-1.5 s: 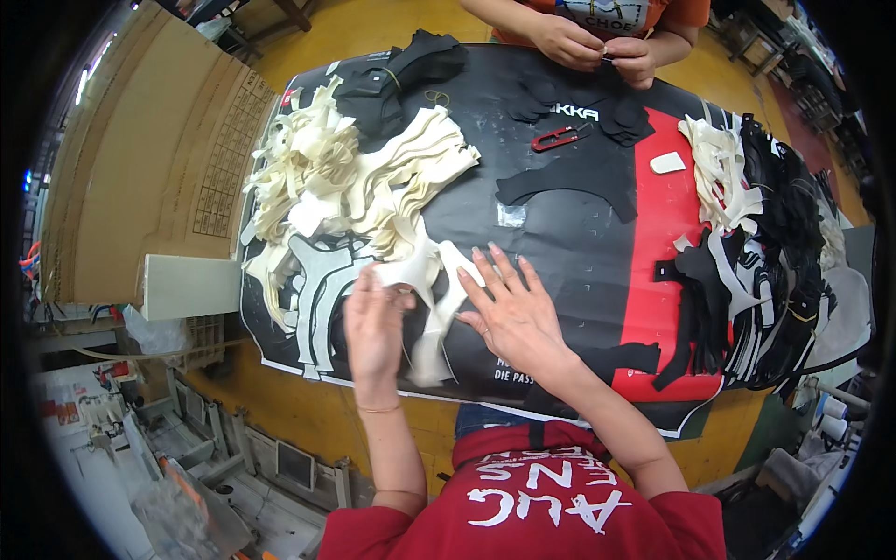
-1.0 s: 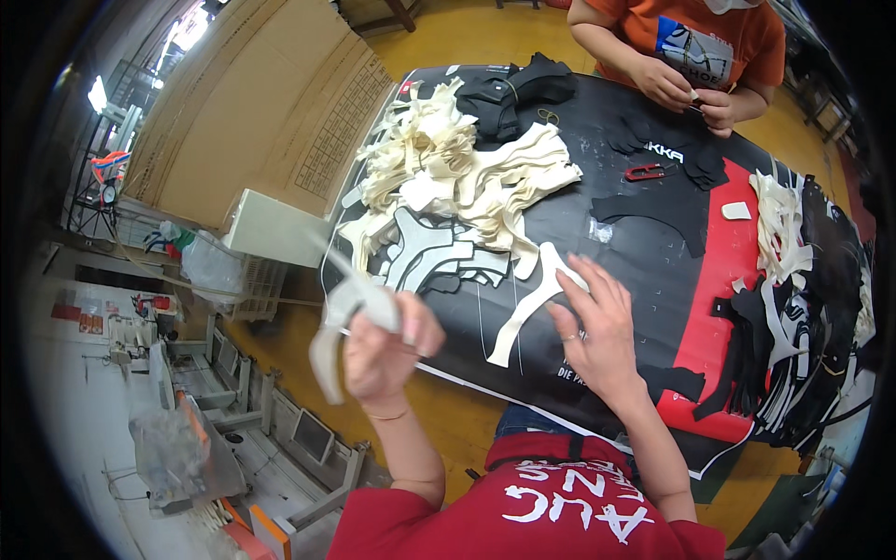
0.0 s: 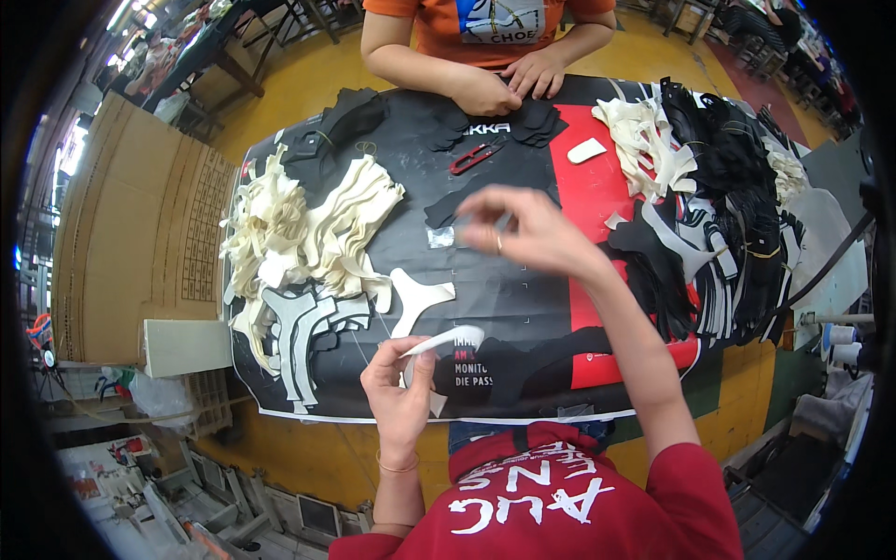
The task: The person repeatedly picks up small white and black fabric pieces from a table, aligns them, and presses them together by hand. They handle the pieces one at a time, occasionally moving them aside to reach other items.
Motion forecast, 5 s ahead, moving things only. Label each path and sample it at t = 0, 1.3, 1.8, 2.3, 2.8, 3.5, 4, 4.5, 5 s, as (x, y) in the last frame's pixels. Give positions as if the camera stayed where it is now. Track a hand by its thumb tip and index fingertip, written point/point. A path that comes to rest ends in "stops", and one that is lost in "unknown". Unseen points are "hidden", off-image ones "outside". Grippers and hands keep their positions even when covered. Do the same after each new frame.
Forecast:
white Y-shaped fabric piece: (445, 339) (532, 293) (527, 289) (519, 299) (533, 275) stops
left hand: (429, 350)/(427, 344) (526, 305)/(517, 310) (536, 306)/(513, 290) (547, 314)/(538, 315) (551, 285)/(534, 294) (551, 289)/(533, 303) (550, 290)/(532, 303) (549, 290)/(530, 298) (532, 270)/(517, 282)
right hand: (469, 242)/(465, 216) (570, 311)/(589, 263) (554, 309)/(562, 269) (564, 315)/(574, 286) (598, 303)/(601, 288) (572, 325)/(570, 301) (569, 324)/(568, 295) stops

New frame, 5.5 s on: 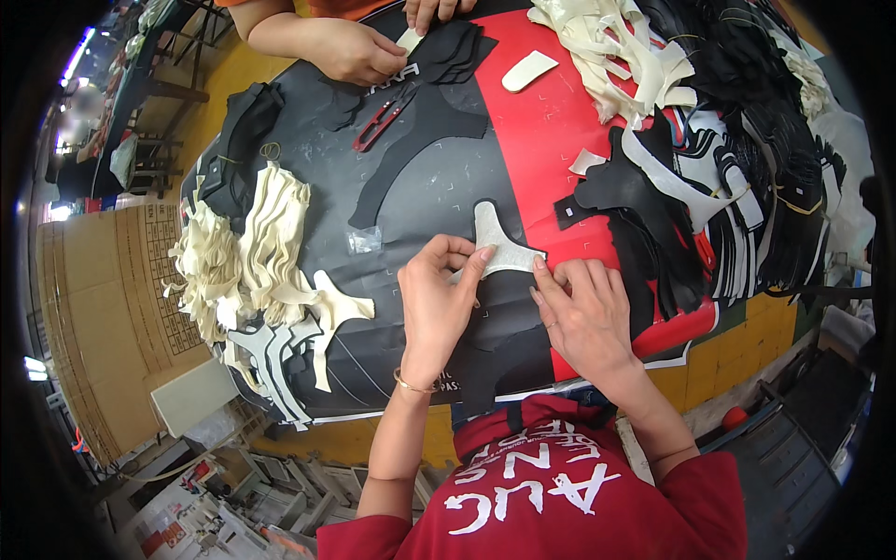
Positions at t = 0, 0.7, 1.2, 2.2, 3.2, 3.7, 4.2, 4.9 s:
white Y-shaped fabric piece: (500, 249) (498, 248) (485, 234) (469, 268) (462, 273) (456, 276) (454, 272) (471, 249)
left hand: (486, 247)/(473, 255) (491, 247)/(470, 254) (483, 243)/(460, 254) (429, 291)/(416, 289) (413, 314)/(399, 306) (416, 321)/(397, 311) (416, 340)/(403, 318) (438, 320)/(414, 295)
right hand: (540, 296)/(538, 260) (540, 297)/(538, 259) (486, 296)/(485, 233) (479, 297)/(465, 237) (451, 338)/(433, 278) (452, 337)/(430, 286) (444, 333)/(427, 278) (490, 256)/(503, 185)

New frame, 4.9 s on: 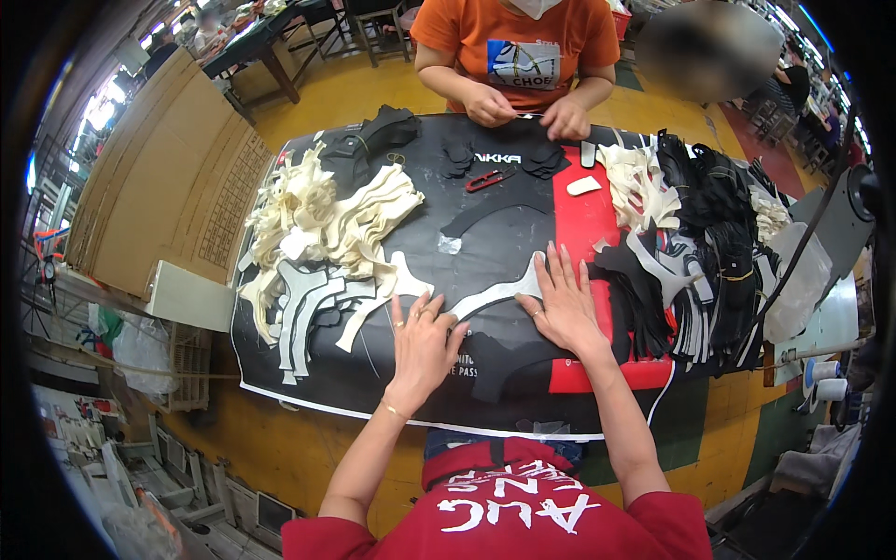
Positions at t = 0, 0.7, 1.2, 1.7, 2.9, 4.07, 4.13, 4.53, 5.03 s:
white Y-shaped fabric piece: (507, 290) (410, 270) (300, 305) stops
white Y-shaped fabric piece: (389, 290) (389, 290) (399, 286) (434, 297) (328, 311) (486, 336) (489, 337) (496, 349) (456, 305)
white Y-shaped fabric piece: hidden hidden hidden hidden (423, 296) (412, 262) stops
black Y-shaped fabric piece: (507, 297) (413, 272) (305, 314) (305, 314) hidden hidden hidden hidden hidden
black Y-shaped fabric piece: (498, 200) (498, 200) (498, 200) (498, 200) (498, 200) (498, 200) (498, 200) (498, 200) (533, 238)
left hand: (467, 330)/(455, 306) (389, 303)/(380, 294) (421, 299)/(407, 299) (443, 303)/(444, 301) (292, 315)/(294, 308) (429, 327)/(383, 284) (419, 322)/(374, 281) (479, 336)/(479, 328) (441, 298)/(433, 272)
right hand: (520, 297)/(542, 255) (582, 305)/(576, 289) (535, 328)/(537, 311) (487, 325)/(486, 311) (461, 298)/(459, 289) (517, 331)/(496, 299) (524, 333)/(498, 301) (496, 282)/(490, 249) (535, 265)/(559, 237)

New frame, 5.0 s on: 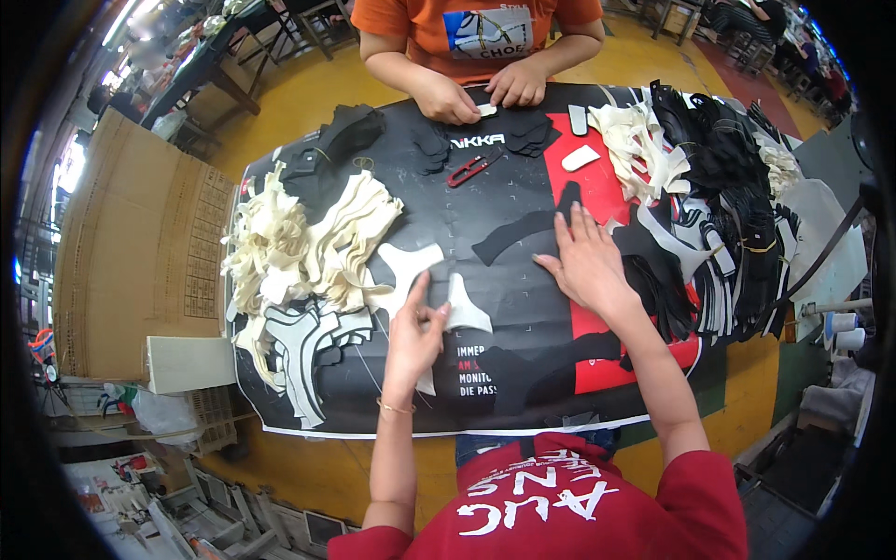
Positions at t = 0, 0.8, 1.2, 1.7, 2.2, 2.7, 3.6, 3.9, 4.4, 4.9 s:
white Y-shaped fabric piece: (461, 311) (486, 290) (515, 286) (516, 274) (520, 273) (519, 273) (521, 274) (521, 274) (523, 277) (521, 269)
black Y-shaped fabric piece: (532, 224) (516, 260) (536, 253) stops
left hand: (443, 309)/(429, 281) (471, 295)/(466, 278) (503, 288)/(494, 272) (522, 278)/(505, 293) (526, 277)/(504, 297) (525, 277)/(505, 296) (528, 279)/(507, 291) (528, 274)/(507, 282) (517, 269)/(499, 279) (515, 270)/(496, 274)
right hand: (539, 254)/(560, 217) (501, 312)/(518, 275) (537, 292)/(544, 265) (578, 287)/(582, 263) (557, 326)/(552, 304) (557, 327)/(549, 298) (552, 325)/(550, 299) (550, 323)/(550, 302) (550, 321)/(550, 302) (533, 307)/(538, 264)

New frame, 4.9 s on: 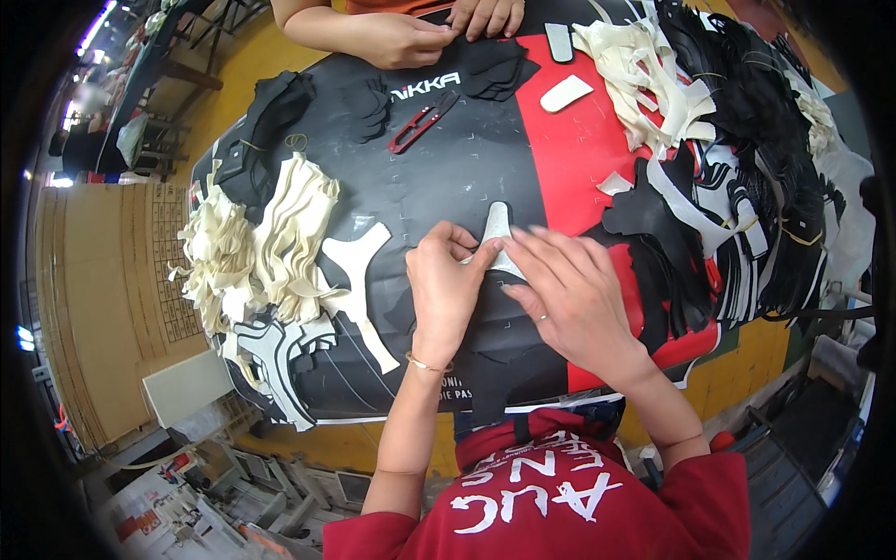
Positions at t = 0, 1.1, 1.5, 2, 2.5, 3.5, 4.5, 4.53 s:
white Y-shaped fabric piece: (497, 245) (458, 266) (459, 264) (457, 265) (454, 264) (490, 228) (269, 376) (269, 376)
white Y-shaped fabric piece: (356, 273) (356, 273) (356, 273) (356, 273) (356, 273) (356, 273) (363, 249) (365, 245)
black Y-shaped fabric piece: (507, 231) (507, 231) (507, 231) (507, 231) (507, 231) (491, 256) (286, 362) (286, 362)
left hand: (492, 242)/(469, 248) (420, 291)/(401, 283) (424, 290)/(402, 281) (396, 314)/(387, 304) (459, 342)/(407, 299) (445, 274)/(428, 265) (393, 252)/(372, 236) (391, 250)/(374, 236)
right hand: (513, 298)/(515, 244) (476, 296)/(465, 240) (475, 296)/(476, 232) (440, 334)/(419, 285) (444, 328)/(420, 284) (526, 315)/(525, 276) (519, 326)/(515, 295) (523, 325)/(520, 294)

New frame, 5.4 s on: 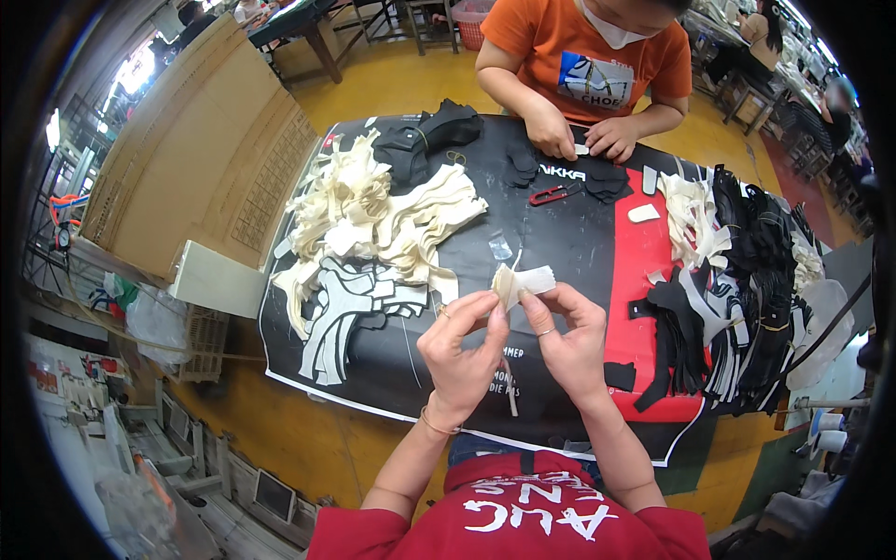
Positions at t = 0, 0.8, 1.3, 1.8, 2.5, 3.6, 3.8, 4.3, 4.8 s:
white Y-shaped fabric piece: (529, 284) (714, 293) (704, 344) (689, 347) (544, 296) (539, 297) stops
black Y-shaped fabric piece: (560, 378) (560, 378) (580, 363) (579, 295) (528, 276) (516, 261) stops
cream Y-shaped backing paper: (504, 290) (403, 289) (412, 299) stops
left hand: (497, 310)/(493, 294) (381, 296)/(359, 282) (550, 379)/(549, 351) (551, 307)/(549, 280) (518, 348)/(516, 323) (520, 351)/(524, 323) (519, 352)/(525, 324) unknown
right hand: (521, 298)/(520, 290) (731, 306)/(722, 277) (734, 341)/(713, 322) (718, 357)/(695, 337) (550, 291)/(552, 293) (541, 286)/(546, 288) (539, 277)/(549, 279) stops

